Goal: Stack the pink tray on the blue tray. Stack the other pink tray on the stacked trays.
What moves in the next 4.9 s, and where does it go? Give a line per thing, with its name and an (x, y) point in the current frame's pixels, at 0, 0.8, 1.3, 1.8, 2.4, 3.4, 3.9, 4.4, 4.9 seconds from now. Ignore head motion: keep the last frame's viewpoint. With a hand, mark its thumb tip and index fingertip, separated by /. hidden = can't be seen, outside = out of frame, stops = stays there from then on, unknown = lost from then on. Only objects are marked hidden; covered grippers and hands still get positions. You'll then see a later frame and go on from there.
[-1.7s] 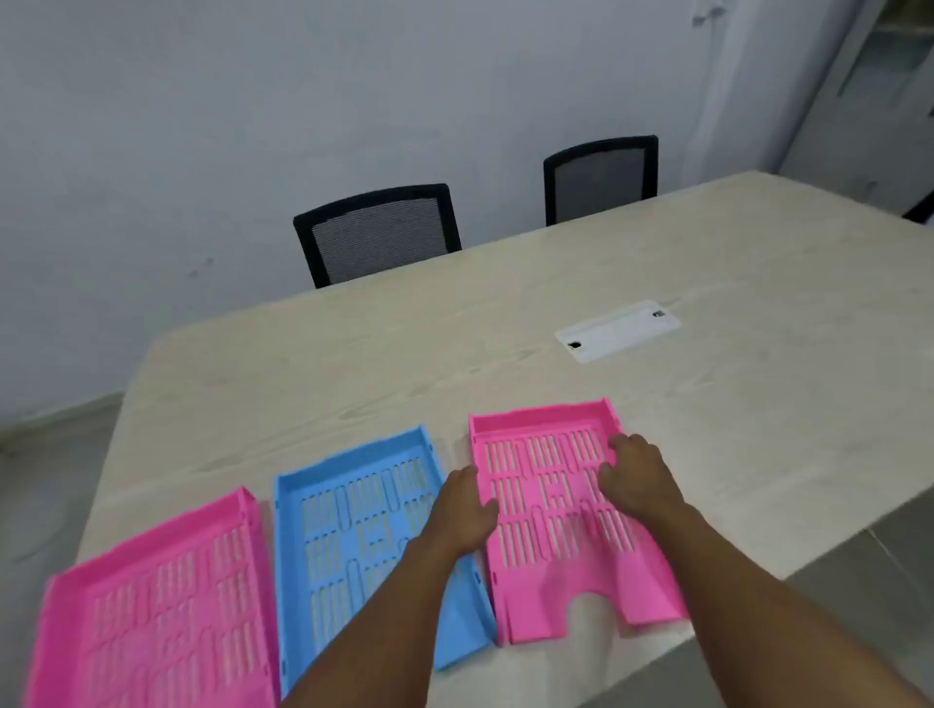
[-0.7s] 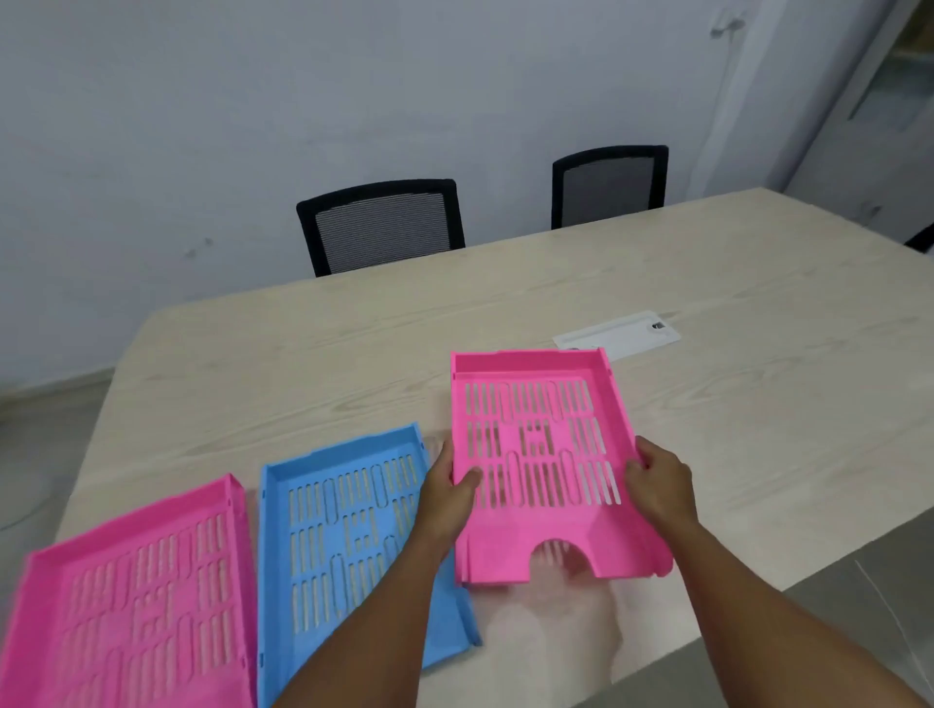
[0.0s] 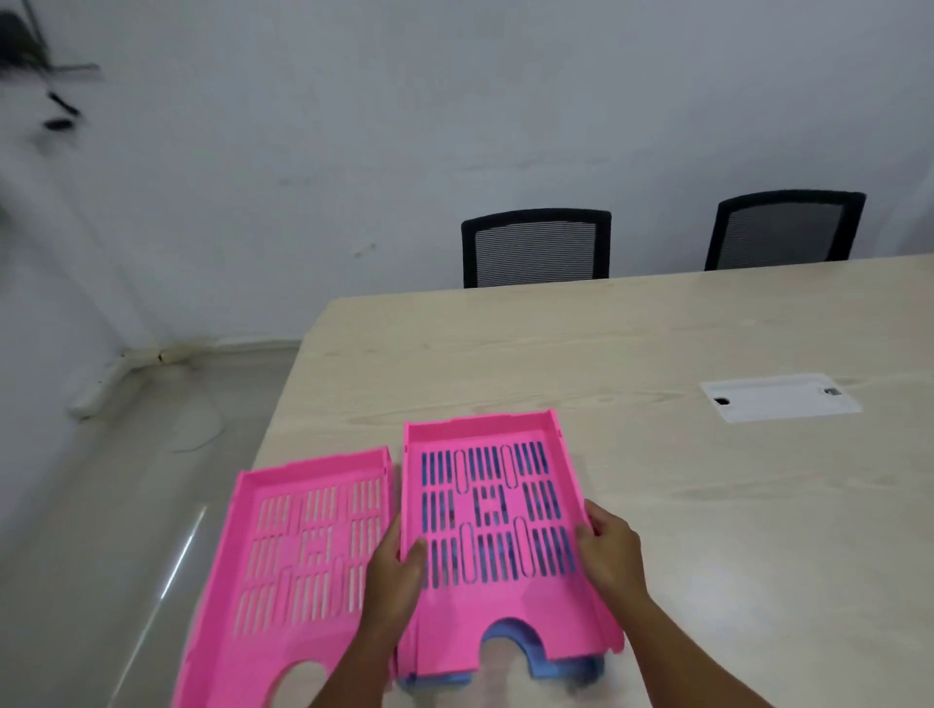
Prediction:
pink plastic letter tray: (493, 533) (493, 526) (494, 515) stops
pink plastic letter tray: (306, 569) (306, 569) (306, 569) (306, 569) (306, 569) (285, 550) (318, 488) (475, 484) (504, 496)
left hand: (426, 544)/(403, 511) (428, 525)/(402, 500) (431, 520)/(403, 495) (415, 514)/(396, 487) (283, 559)/(278, 533) (183, 606)/(202, 577) (210, 534)/(217, 503) (381, 509)/(393, 481) (415, 519)/(427, 490)
right hand: (583, 530)/(559, 520) (583, 523)/(563, 514) (578, 512)/(566, 503) (564, 491)/(555, 473) (385, 499)/(382, 485) (343, 547)/(356, 506) (401, 475)/(408, 441) (566, 482)/(563, 445) (598, 496)/(595, 461)

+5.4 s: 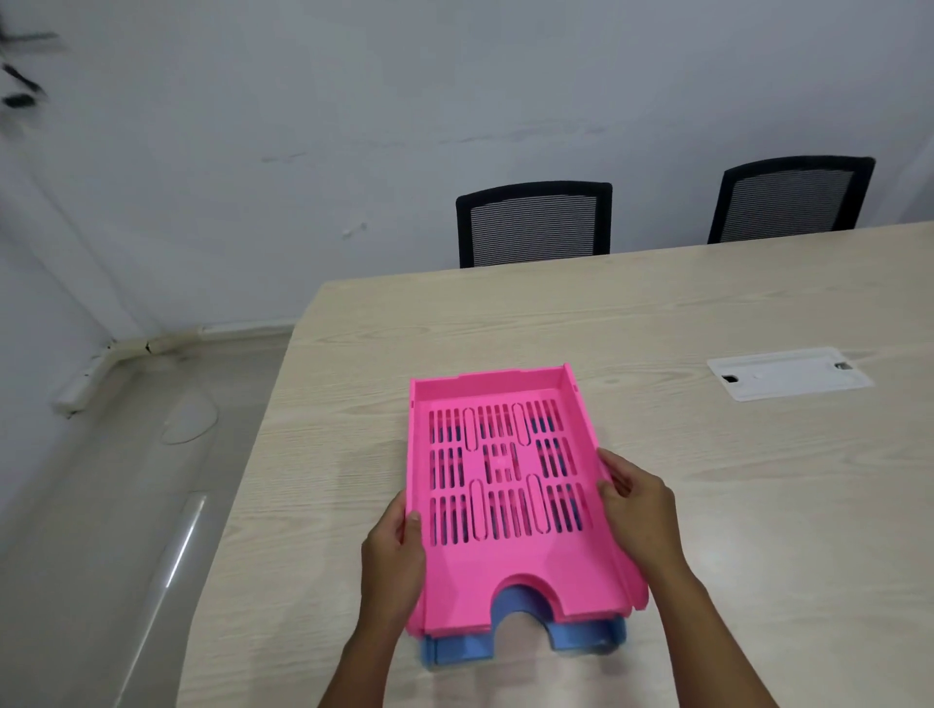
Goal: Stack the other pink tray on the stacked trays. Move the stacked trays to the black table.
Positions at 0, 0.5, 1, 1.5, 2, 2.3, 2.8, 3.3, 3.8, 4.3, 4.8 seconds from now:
pink plastic letter tray: (511, 507) (511, 507) (511, 507) (511, 507) (511, 507) (511, 507) (504, 503) (480, 525) (304, 643) outside outside
blue plastic letter tray: (512, 534) (512, 534) (512, 534) (512, 534) (512, 534) (512, 534) (507, 529) (486, 552) (325, 659) outside outside
pink plastic letter tray: (506, 488) (501, 482) (502, 483) (502, 482) (502, 480) (502, 476) (502, 479) (474, 501) (276, 630) outside outside
left hand: (413, 513)/(427, 486) (409, 501)/(426, 480) (409, 508)/(414, 490) (414, 491)/(425, 484) (411, 487)/(434, 487) (414, 485)/(434, 484) (416, 482)/(444, 491) (396, 532)/(408, 538) outside outside outside
right hand: (605, 484)/(602, 448) (603, 476)/(594, 440) (603, 481)/(593, 442) (596, 468)/(575, 466) (599, 468)/(573, 469) (597, 463)/(573, 460) (593, 460)/(561, 481) (557, 475)/(534, 494) (364, 540)/(352, 563) outside outside

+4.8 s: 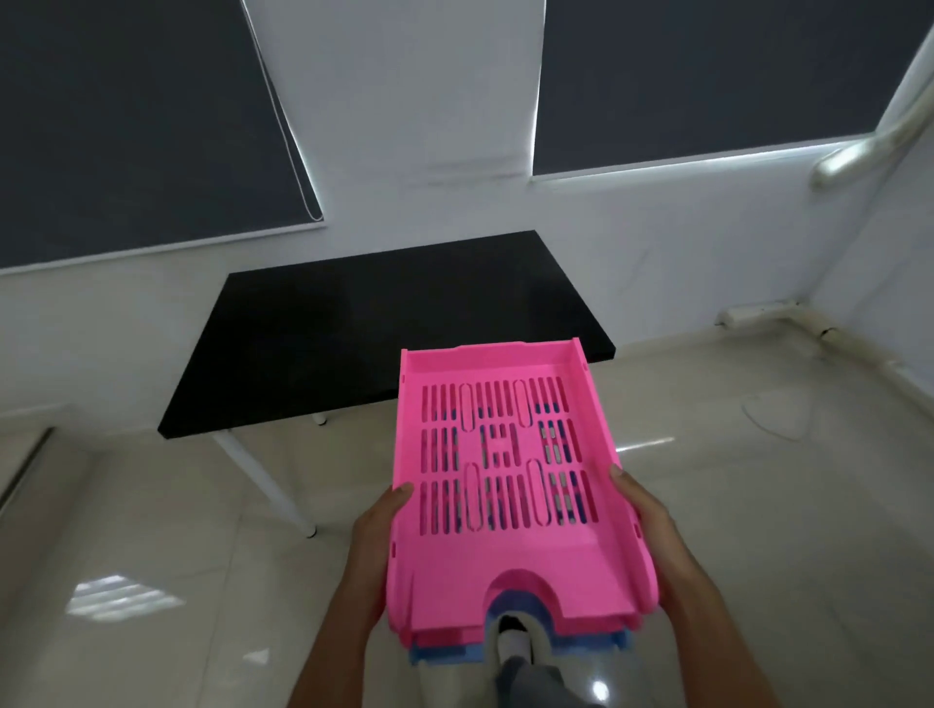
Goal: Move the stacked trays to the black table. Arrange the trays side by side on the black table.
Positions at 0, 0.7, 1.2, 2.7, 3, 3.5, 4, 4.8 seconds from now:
pink plastic letter tray: (506, 499) (417, 317) (397, 288) (399, 285) (399, 285) (399, 285) (399, 285) (401, 295)
blue plastic letter tray: (509, 524) (421, 335) (402, 305) stops
pink plastic letter tray: (504, 473) (418, 318) (401, 293) (497, 259) (513, 280) (513, 301) (513, 290) (513, 289)
left hand: (414, 491)/(434, 494) (357, 301)/(368, 311) (345, 270)/(354, 279) (455, 229)/(450, 223) (482, 243)/(461, 239) (482, 269)/(462, 265) (471, 251)/(464, 246) (356, 274)/(347, 268)
right hand: (606, 468)/(574, 476) (467, 276)/(460, 294) (435, 251)/(429, 264) (537, 213)/(528, 208) (555, 239)/(545, 235) (557, 260)/(544, 259) (553, 241)/(546, 240) (440, 274)/(441, 264)

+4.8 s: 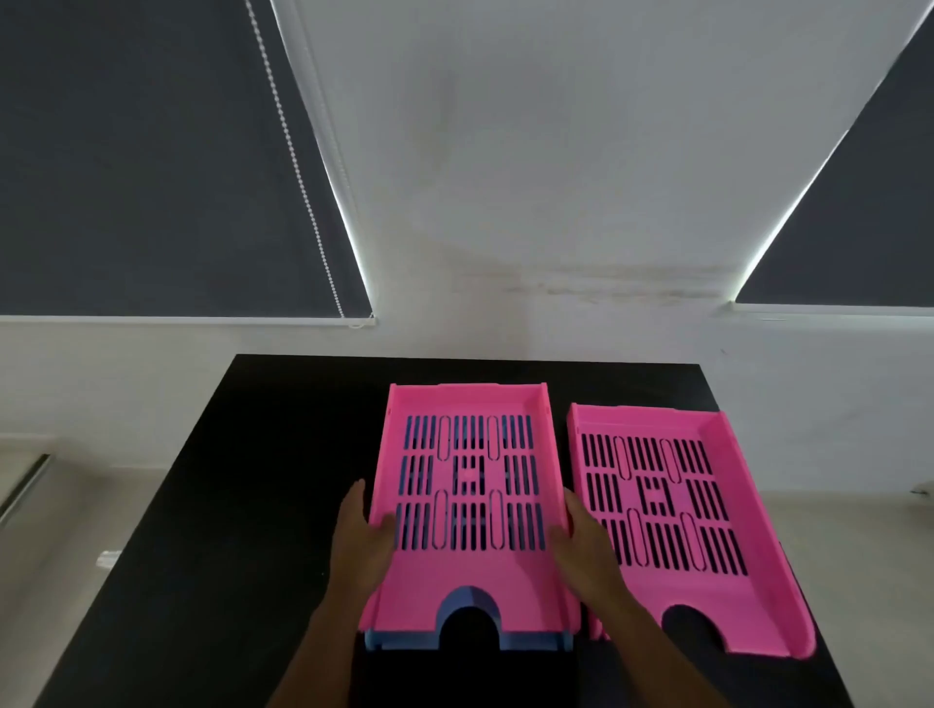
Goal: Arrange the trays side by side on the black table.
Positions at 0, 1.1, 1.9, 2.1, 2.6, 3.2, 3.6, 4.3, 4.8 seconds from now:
pink plastic letter tray: (468, 499) (332, 475) (313, 516) (313, 518) (313, 519) (313, 519) (313, 519) (317, 521) (321, 511)
blue plastic letter tray: (468, 523) (468, 523) (468, 523) (468, 523) (468, 523) (468, 518) (480, 516) (481, 517) (483, 500)
left hand: (394, 509)/(382, 480) (214, 502)/(229, 490) (183, 543)/(201, 551) (182, 546)/(203, 550) (324, 514)/(309, 487) (384, 539)/(373, 501) (397, 544)/(387, 515) (403, 543)/(387, 506) (406, 529)/(392, 491)
right hand: (549, 524)/(551, 485) (381, 501)/(374, 475) (341, 535)/(358, 500) (344, 529)/(358, 495) (444, 505)/(445, 486) (555, 550)/(590, 527) (560, 557)/(569, 557) (559, 558)/(576, 526) (560, 542)/(581, 498)

